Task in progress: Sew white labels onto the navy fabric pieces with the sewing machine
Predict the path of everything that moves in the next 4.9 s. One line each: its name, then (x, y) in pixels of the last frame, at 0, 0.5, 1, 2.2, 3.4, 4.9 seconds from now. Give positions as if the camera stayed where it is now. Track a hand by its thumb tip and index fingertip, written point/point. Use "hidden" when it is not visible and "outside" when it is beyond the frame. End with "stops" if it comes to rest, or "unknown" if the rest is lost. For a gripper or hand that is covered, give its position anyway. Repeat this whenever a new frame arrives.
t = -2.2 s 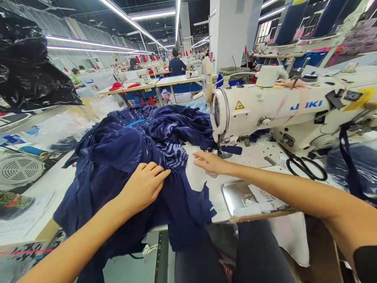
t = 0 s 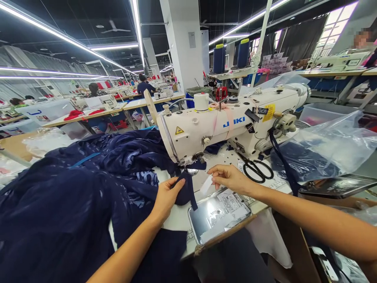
navy fabric piece: (162, 191) (162, 191) (160, 194) (162, 178) (163, 186) (160, 187)
white label: (206, 185) (189, 185) (179, 189) hidden (187, 180) (181, 173)
right hand: (211, 180)/(209, 178) (191, 188)/(200, 196) (190, 175)/(184, 180) (209, 148)/(210, 150) (195, 179)/(196, 184) (198, 176)/(189, 175)

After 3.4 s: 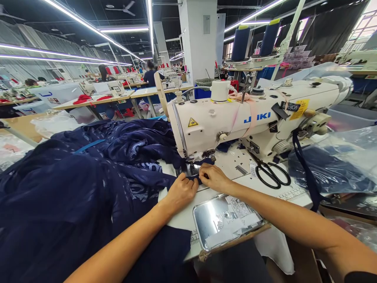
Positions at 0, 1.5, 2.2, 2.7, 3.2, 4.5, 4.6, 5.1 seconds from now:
navy fabric piece: (168, 181) (164, 180) (165, 177) (166, 176) (167, 169) (172, 166) stops
white label: (193, 177) (187, 168) (188, 166) hidden hidden hidden hidden hidden
left hand: (194, 184)/(195, 182) (192, 182)/(196, 184) (193, 177)/(196, 180) (189, 182)/(192, 176) (184, 175)/(186, 172) (185, 178)/(195, 177) stops
right hand: (201, 176)/(202, 181) (204, 173)/(195, 171) (204, 169)/(195, 167) (203, 170)/(195, 167) (199, 179)/(194, 174) (201, 177)/(195, 176) (201, 177)/(195, 176) (199, 180)/(195, 175)

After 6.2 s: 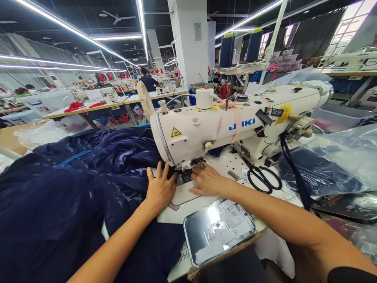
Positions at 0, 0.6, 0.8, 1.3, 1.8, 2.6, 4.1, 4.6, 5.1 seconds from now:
navy fabric piece: (165, 167) (165, 168) (164, 168) (163, 170) (162, 169) (149, 182) hidden hidden hidden
navy fabric piece: hidden hidden hidden hidden hidden (132, 207) (154, 198) (149, 203) (155, 199)
white label: hidden hidden hidden hidden hidden hidden (213, 198) (186, 200) (185, 200)
left hand: (174, 181)/(177, 173) (174, 178)/(179, 171) (175, 178)/(179, 171) (177, 174)/(179, 169) (171, 175)/(174, 170) (136, 209)/(139, 212) (190, 190)/(187, 198) (190, 195)/(188, 202) (192, 198)/(190, 197)
right hand: (190, 188)/(194, 178) (198, 182)/(197, 185) (198, 183)/(196, 185) (197, 184)/(194, 186) (203, 175)/(201, 177) (209, 181)/(206, 179) (212, 198)/(216, 199) (190, 188)/(193, 190) (191, 189)/(192, 191)

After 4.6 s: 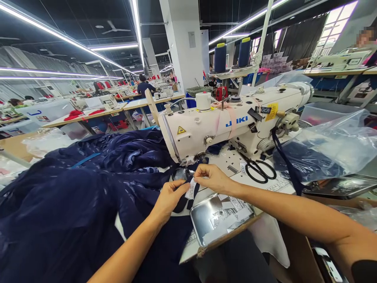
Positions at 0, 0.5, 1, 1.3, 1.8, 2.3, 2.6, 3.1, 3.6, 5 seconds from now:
navy fabric piece: (159, 193) (164, 190) (159, 175) (166, 182) (162, 188) stops
white label: (191, 189) (190, 190) hidden hidden hidden hidden hidden (189, 180) (189, 180) (181, 173)
left hand: (195, 185)/(193, 191) (196, 187)/(194, 188) (177, 178)/(177, 177) (193, 182)/(193, 185) (190, 186)/(189, 189) (189, 185)/(188, 190) (188, 186)/(189, 189) (189, 186)/(191, 183) (189, 186)/(190, 188) (188, 185)/(190, 188)
right hand: (194, 180)/(197, 181) (195, 180)/(196, 182) (213, 159)/(212, 159) (220, 151)/(218, 155) (215, 179)/(211, 178) (213, 176)/(218, 180) (200, 176)/(202, 179) (195, 179)/(198, 184) (195, 180)/(195, 185) (200, 175)/(190, 176)

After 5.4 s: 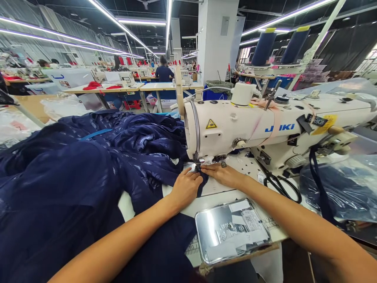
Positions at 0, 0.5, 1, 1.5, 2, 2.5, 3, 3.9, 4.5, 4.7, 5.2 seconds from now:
navy fabric piece: (171, 178) (172, 175) (177, 166) (176, 168) (179, 169) (174, 168) (174, 168) (174, 170) (177, 168) stops
left hand: (198, 181)/(201, 183) (201, 179)/(200, 181) (177, 169)/(182, 166) (197, 176)/(196, 179) (199, 180)/(199, 180) (185, 184)/(188, 178) (188, 187)/(196, 177) (193, 187)/(196, 180) (196, 178)/(198, 178) (197, 178)/(197, 180) (191, 182)/(199, 180)
right hand: (211, 173)/(200, 172) (209, 171)/(200, 169) (203, 184)/(199, 177) (206, 178)/(199, 178) (206, 179)/(201, 180) (206, 181)/(204, 181) (207, 182)/(200, 182) stops

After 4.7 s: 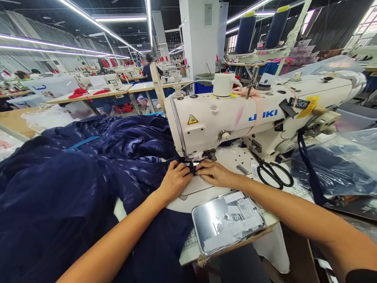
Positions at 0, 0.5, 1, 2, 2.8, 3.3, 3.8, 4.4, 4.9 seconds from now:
navy fabric piece: (171, 167) (170, 166) (170, 166) (169, 162) (171, 160) (173, 159) (166, 156) (150, 171) hidden
navy fabric piece: hidden hidden hidden hidden hidden hidden hidden (130, 216) (185, 185)
left hand: (191, 175)/(192, 177) (185, 180)/(194, 177) (182, 180)/(193, 176) (183, 173)/(184, 166) (182, 169)/(186, 163) (183, 165)/(187, 161) (172, 166)/(173, 167) (131, 211)/(139, 213) (197, 180)/(198, 183)
right hand: (201, 175)/(195, 177) (201, 176)/(194, 176) (200, 177)/(194, 175) (196, 180)/(197, 165) (198, 180)/(201, 174) (194, 182)/(198, 172) (204, 170)/(201, 162) (207, 173)/(202, 166) (233, 193)/(237, 195)

